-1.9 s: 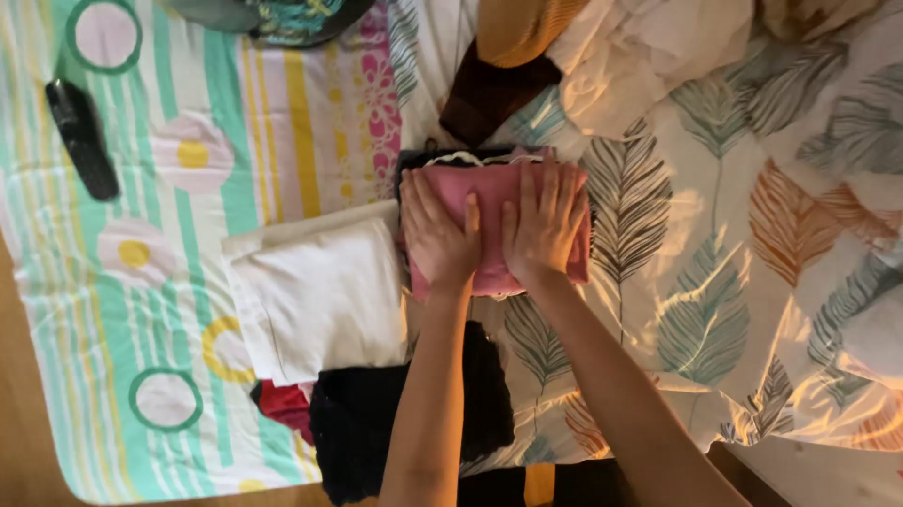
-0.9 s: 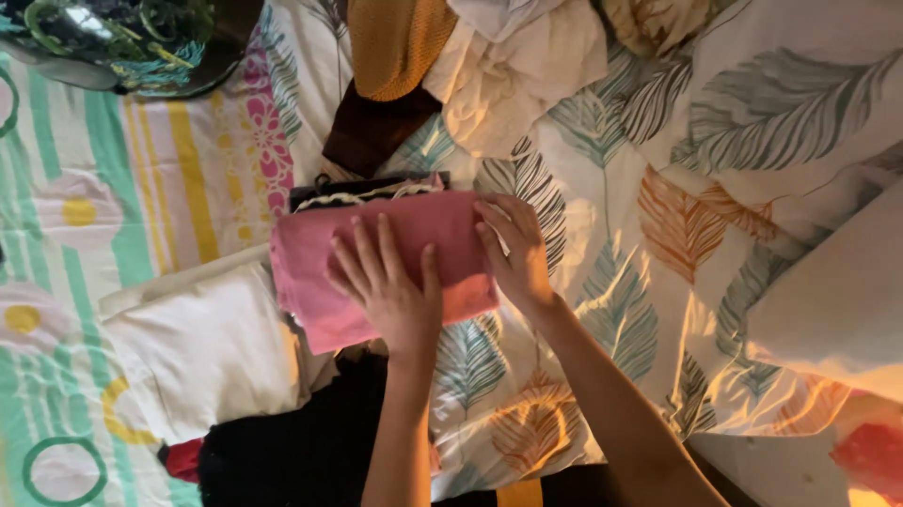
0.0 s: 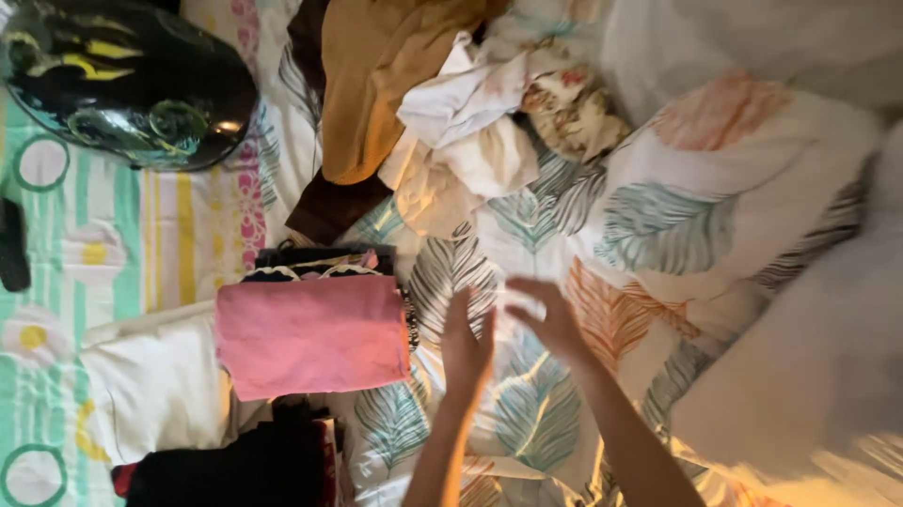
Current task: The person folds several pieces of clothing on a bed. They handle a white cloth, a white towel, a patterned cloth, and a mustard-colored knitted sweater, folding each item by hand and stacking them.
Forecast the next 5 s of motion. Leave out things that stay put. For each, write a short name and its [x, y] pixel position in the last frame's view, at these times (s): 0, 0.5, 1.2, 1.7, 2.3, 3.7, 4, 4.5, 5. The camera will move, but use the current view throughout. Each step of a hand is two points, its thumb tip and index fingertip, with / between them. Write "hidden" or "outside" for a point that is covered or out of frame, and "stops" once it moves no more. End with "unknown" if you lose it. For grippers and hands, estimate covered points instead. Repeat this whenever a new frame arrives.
cream-white cloth garment: [454, 175] [450, 158] [565, 387] outside outside outside outside outside outside
left hand: [494, 309]/[474, 286] [495, 176]/[484, 169] outside outside outside outside outside unknown
right hand: [508, 312]/[511, 285] [545, 354]/[545, 328] [659, 489]/[660, 457] outside outside outside outside outside outside

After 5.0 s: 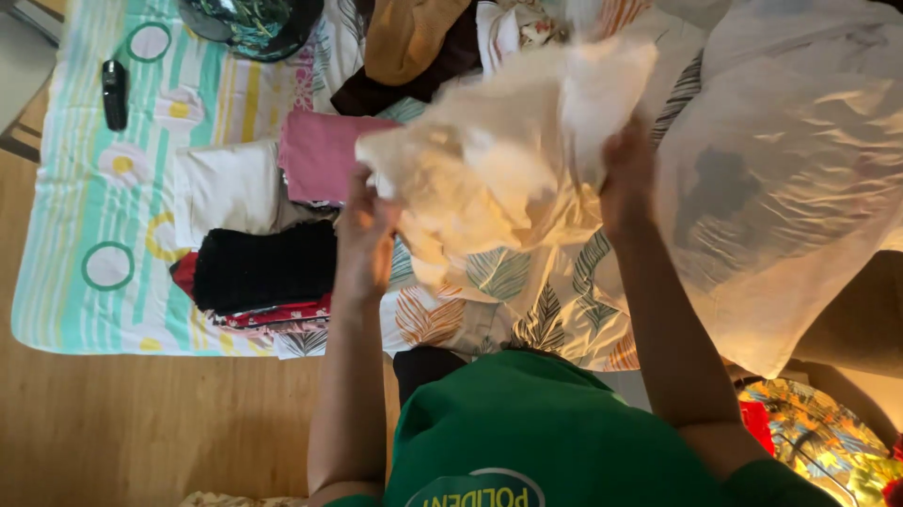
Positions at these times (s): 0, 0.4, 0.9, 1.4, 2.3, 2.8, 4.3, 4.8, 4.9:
cream-white cloth garment: [501, 158] [469, 206] [471, 222] [487, 223] [509, 249] [499, 228] [492, 220] [430, 274] [441, 294]
left hand: [395, 173]/[394, 147] [311, 178]/[339, 166] [361, 189]/[376, 194] [420, 196]/[449, 219] [495, 237]/[489, 236] [484, 218]/[479, 226] [355, 230]/[328, 197] [472, 236]/[486, 258] [471, 241]/[482, 236]
right hand: [596, 149]/[600, 129] [625, 155]/[618, 150] [592, 166]/[577, 164] [534, 199]/[556, 191] [547, 195]/[542, 187] [510, 239]/[522, 216] [674, 142]/[670, 140] [451, 291]/[449, 286] [448, 294]/[450, 284]

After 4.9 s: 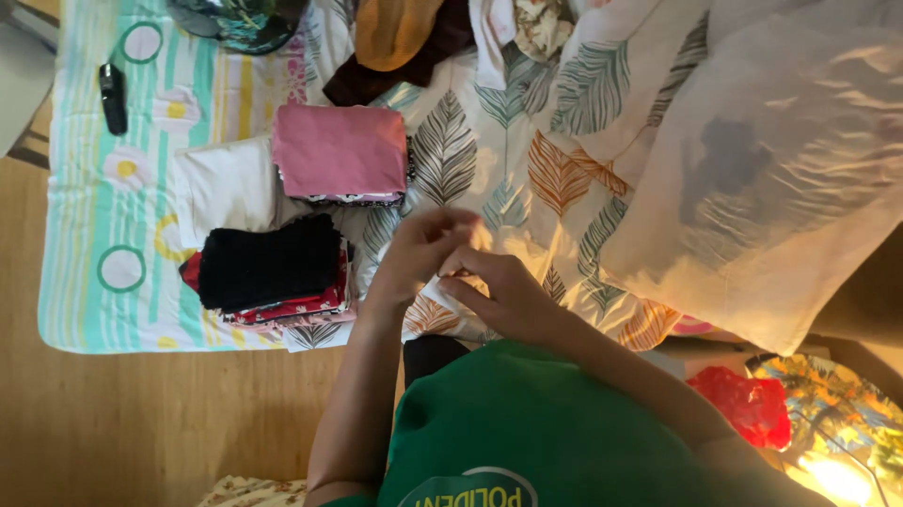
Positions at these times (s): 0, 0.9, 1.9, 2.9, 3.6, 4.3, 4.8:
cream-white cloth garment: [437, 289] [449, 235] [456, 273] [502, 218] [500, 210] [519, 227] [518, 108]
left hand: [465, 233]/[477, 228] [383, 216]/[398, 194] [391, 326]/[387, 307] [371, 252]/[355, 240] [295, 233]/[276, 233] [350, 223]/[325, 208] [341, 75]/[317, 42]
right hand: [443, 289]/[446, 279] [530, 251]/[517, 244] [579, 284]/[574, 275] [630, 187]/[650, 178] [710, 140]/[710, 140] [675, 176]/[682, 152] [699, 47]/[740, 23]

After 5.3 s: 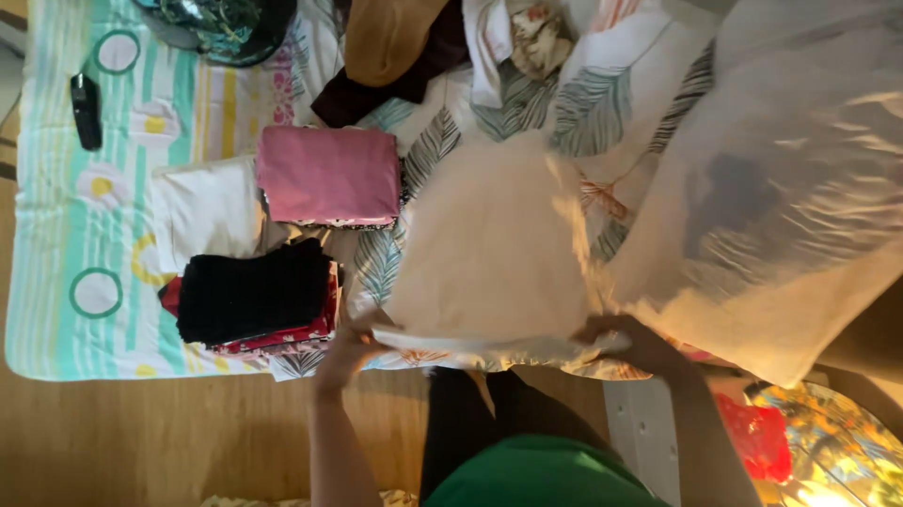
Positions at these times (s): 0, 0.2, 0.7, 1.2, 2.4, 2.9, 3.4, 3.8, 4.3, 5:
cream-white cloth garment: [491, 253] [484, 279] [469, 281] [464, 235] [468, 234] [477, 233] [472, 231] [467, 226] [469, 228] [483, 199]
left hand: [395, 351]/[399, 333] [398, 374]/[403, 363] [397, 369]/[402, 364] [395, 196]/[393, 193] [396, 287]/[391, 292] [439, 249]/[432, 231] [439, 253]/[428, 233] [423, 251]/[409, 232] [441, 209]/[428, 189] [420, 194]/[417, 198]
right hand: [589, 350]/[581, 327] [563, 386]/[556, 351] [536, 370]/[533, 364] [517, 205]/[527, 192] [495, 251]/[503, 231] [445, 242]/[450, 221] [515, 253]/[528, 235] [508, 236]/[506, 216] [476, 197]/[482, 178] [532, 205]/[541, 195]

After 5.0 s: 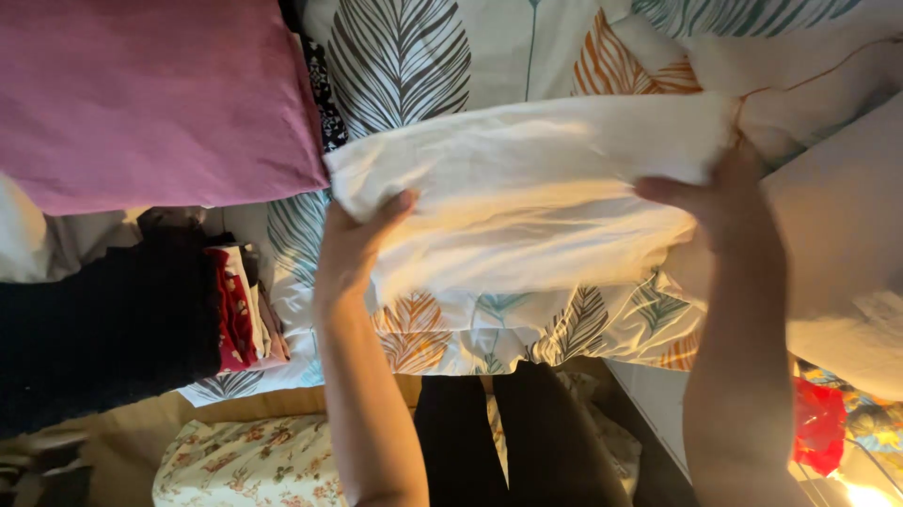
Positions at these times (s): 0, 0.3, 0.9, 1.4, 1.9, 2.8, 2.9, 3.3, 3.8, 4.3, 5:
cream-white cloth garment: [529, 194] [545, 215] [500, 220] [493, 201] [484, 195] [490, 201] [484, 195] [480, 201] [445, 262] [473, 259] [481, 257]
left hand: [408, 207]/[401, 192] [321, 348]/[382, 323] [386, 308]/[397, 285] [367, 222]/[365, 204] [425, 222]/[396, 199] [382, 205]/[351, 186] [364, 206]/[334, 204] [384, 219]/[372, 216] [389, 356]/[365, 331] [473, 386]/[473, 374] [430, 312]/[453, 303]
right hand: [622, 203]/[633, 169] [612, 258]/[615, 224] [618, 288]/[612, 261] [590, 178]/[609, 166] [498, 205]/[495, 172] [587, 174]/[603, 133] [569, 172]/[604, 128] [458, 231]/[474, 175] [477, 222]/[459, 200] [507, 309]/[476, 294] [522, 333]/[496, 297]

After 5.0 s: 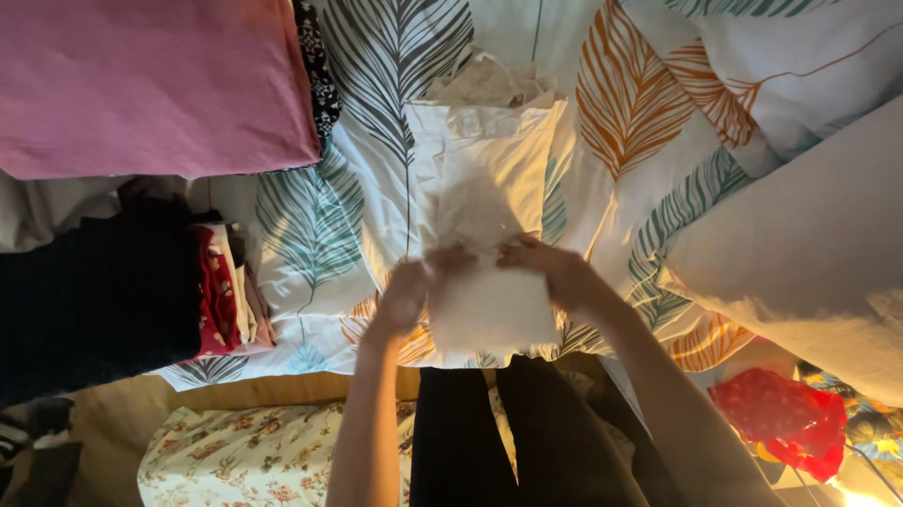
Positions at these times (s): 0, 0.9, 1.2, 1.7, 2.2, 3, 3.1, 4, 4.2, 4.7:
cream-white cloth garment: [487, 211] [492, 129] [490, 128] [490, 119] [480, 121] [482, 148] [469, 159] [79, 66] [20, 60] [21, 23]
left hand: [430, 264]/[454, 260] [457, 120]/[423, 108] [429, 91]/[430, 101] [470, 92]/[429, 51] [461, 89]/[420, 52] [437, 241]/[407, 213] [429, 265]/[401, 233] outside outside [7, 7]/outside
right hand: [524, 293]/[499, 255] [549, 115]/[557, 102] [535, 100]/[563, 86] [498, 107]/[516, 51] [495, 114]/[518, 60] [482, 205]/[475, 155] [488, 213]/[481, 165] [149, 7]/outside outside outside

